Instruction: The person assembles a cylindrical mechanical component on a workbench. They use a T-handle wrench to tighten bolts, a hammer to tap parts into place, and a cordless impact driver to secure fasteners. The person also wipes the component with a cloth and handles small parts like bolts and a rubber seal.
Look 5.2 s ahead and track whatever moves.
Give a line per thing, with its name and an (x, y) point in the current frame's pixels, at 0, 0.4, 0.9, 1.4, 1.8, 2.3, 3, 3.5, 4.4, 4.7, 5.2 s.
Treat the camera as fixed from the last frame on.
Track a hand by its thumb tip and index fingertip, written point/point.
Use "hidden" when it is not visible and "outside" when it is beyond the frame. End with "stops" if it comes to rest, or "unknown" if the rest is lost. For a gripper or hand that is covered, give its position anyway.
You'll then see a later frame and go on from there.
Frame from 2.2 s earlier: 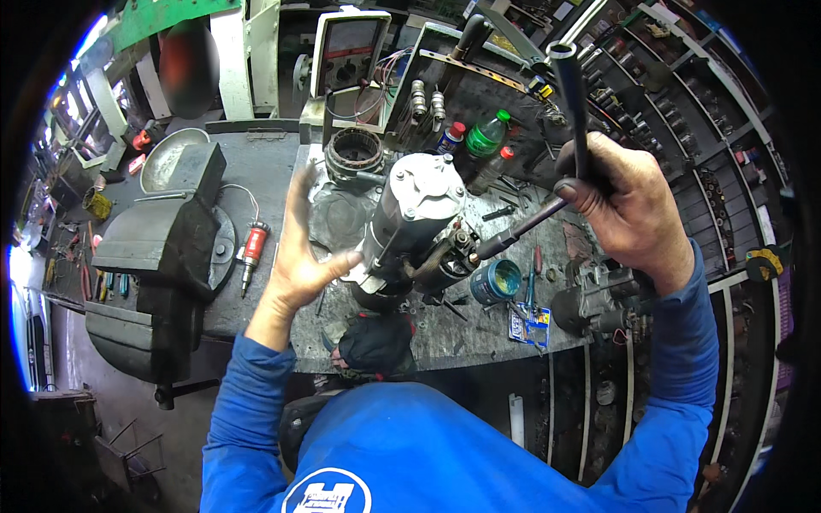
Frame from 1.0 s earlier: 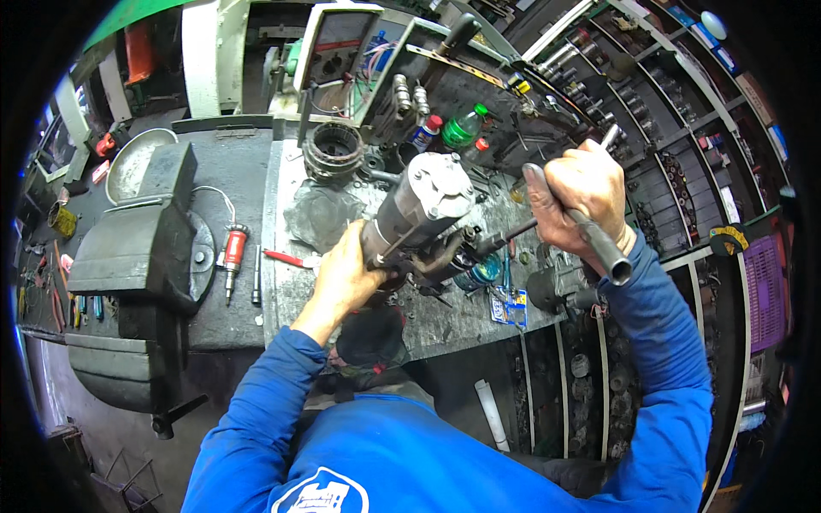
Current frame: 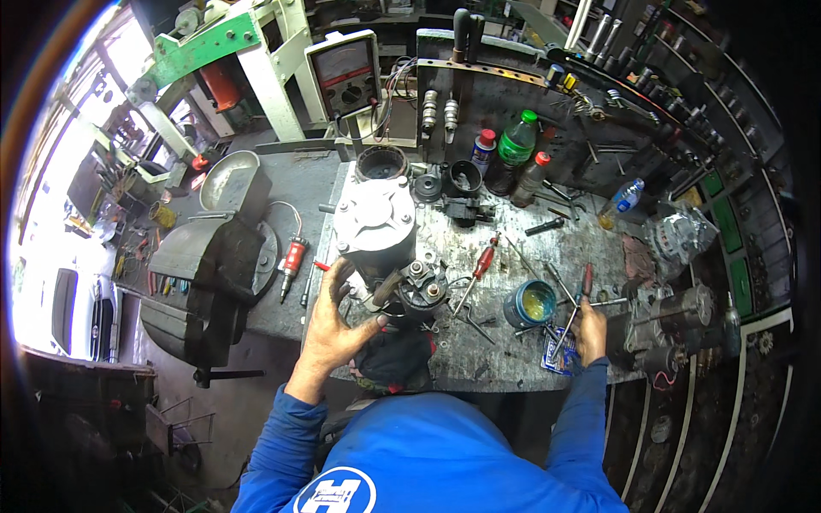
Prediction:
T-handle socket wrench: (568, 321) (566, 300) stops
starter motor: (382, 250) (379, 249) (403, 252) (321, 243) (325, 333) (345, 328) stops
small dark socket adapter: hidden hidden hidden hidden hidden hidden hidden hidden (284, 277) (308, 247) (263, 361)
left hand: (383, 322)/(340, 259) (349, 300)/(336, 227) (400, 284)/(398, 214) (300, 205)/(332, 196) (315, 297)/(335, 301) (331, 306)/(332, 291) (301, 339)/(282, 316) (280, 306)/(274, 301) (295, 279)/(289, 269) (322, 255)/(319, 236) (264, 368)/(253, 356)
right hand: (584, 298)/(579, 307) (477, 317)/(493, 275) (408, 307)/(422, 272) (311, 268)/(340, 229) (314, 331)/(349, 317) (360, 342)/(380, 323) (466, 351)/(472, 345) (472, 337)/(478, 330) (479, 304)/(489, 297) (560, 247)/(564, 240) (552, 219)/(549, 214)

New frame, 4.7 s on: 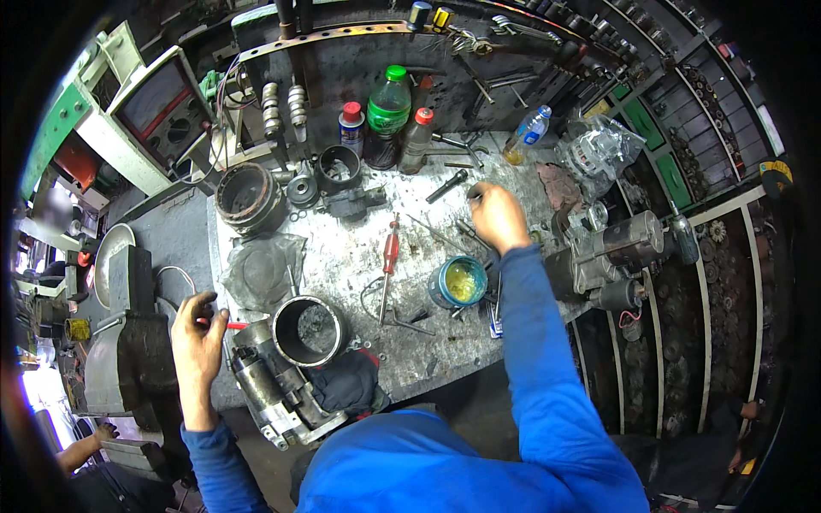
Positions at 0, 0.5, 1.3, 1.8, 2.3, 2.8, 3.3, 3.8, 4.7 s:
long socket extension bar: (225, 343) (225, 343) (225, 343) (225, 343) (225, 343) (225, 343) (225, 343) (228, 329) (251, 456)
black deep socket: (446, 187) (441, 192) (466, 196) stops
thin steel bit: (293, 280) (293, 280) (293, 280) (271, 331) (239, 431) (218, 462) hidden hidden hidden
small dark socket adapter: (204, 318) (226, 444) hidden hidden hidden hidden hidden hidden hidden
left hand: (221, 319)/(210, 301) (231, 450)/(215, 443) (253, 285)/(229, 279) (300, 275)/(288, 270) (244, 405)/(237, 391) (227, 453)/(236, 452) (234, 400)/(232, 391) (239, 334)/(226, 333) (262, 438)/(268, 425)
right hand: (471, 205)/(473, 195) (453, 173)/(447, 169) (484, 264)/(485, 254) (398, 296)/(399, 284) (338, 412)/(325, 385) (241, 441)/(230, 428) (307, 468)/(304, 450) (373, 469)/(377, 452) (265, 458)/(267, 420)

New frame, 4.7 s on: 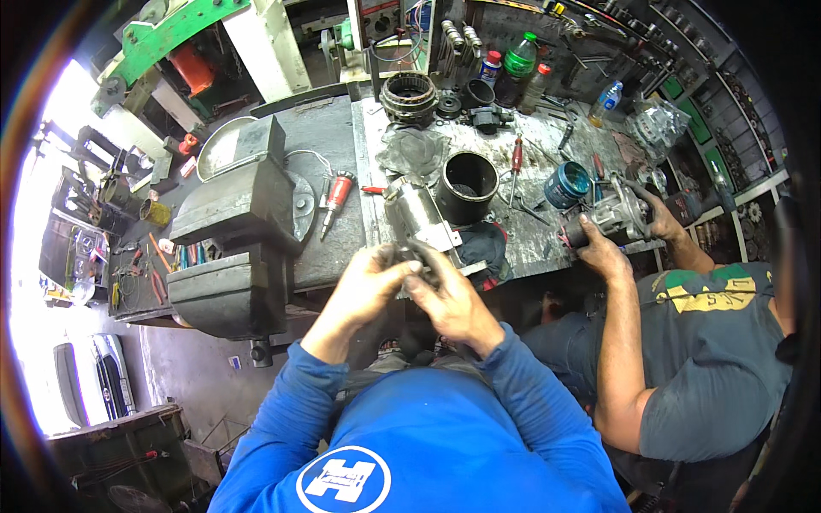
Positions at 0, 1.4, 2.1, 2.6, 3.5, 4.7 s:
long socket extension bar: (410, 259) (436, 327) (465, 333) (482, 324) (451, 310) (445, 297)
thin steel bit: hidden (408, 281) (431, 271) (449, 272) (434, 271) (435, 261)
left hand: (412, 261)/(414, 258) (402, 259)/(421, 267) (422, 268)/(441, 274) (439, 257)/(460, 265) (420, 268)/(400, 219) (426, 261)/(427, 211)
right hand: (412, 282)/(417, 249) (447, 352)/(455, 346) (466, 353)/(470, 349) (476, 337)/(479, 332) (456, 329)/(457, 320) (458, 323)/(451, 319)

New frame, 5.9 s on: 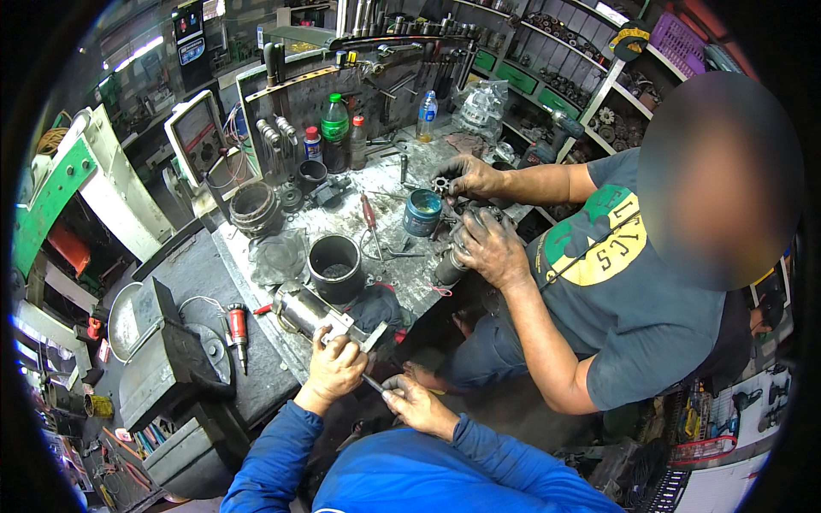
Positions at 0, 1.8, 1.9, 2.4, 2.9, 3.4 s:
long socket extension bar: (376, 385) (365, 397) (364, 398) (369, 399) (374, 401) (402, 417)
left hand: (365, 365)/(358, 361) (345, 359)/(338, 356) (344, 359)/(337, 356) (347, 362)/(341, 357) (351, 363)/(345, 358) (373, 379)/(360, 382)
right hand: (381, 396)/(381, 392) (482, 425)/(489, 409) (488, 429)/(496, 413) (497, 441)/(500, 446) (500, 434)/(500, 442) (509, 444)/(509, 450)

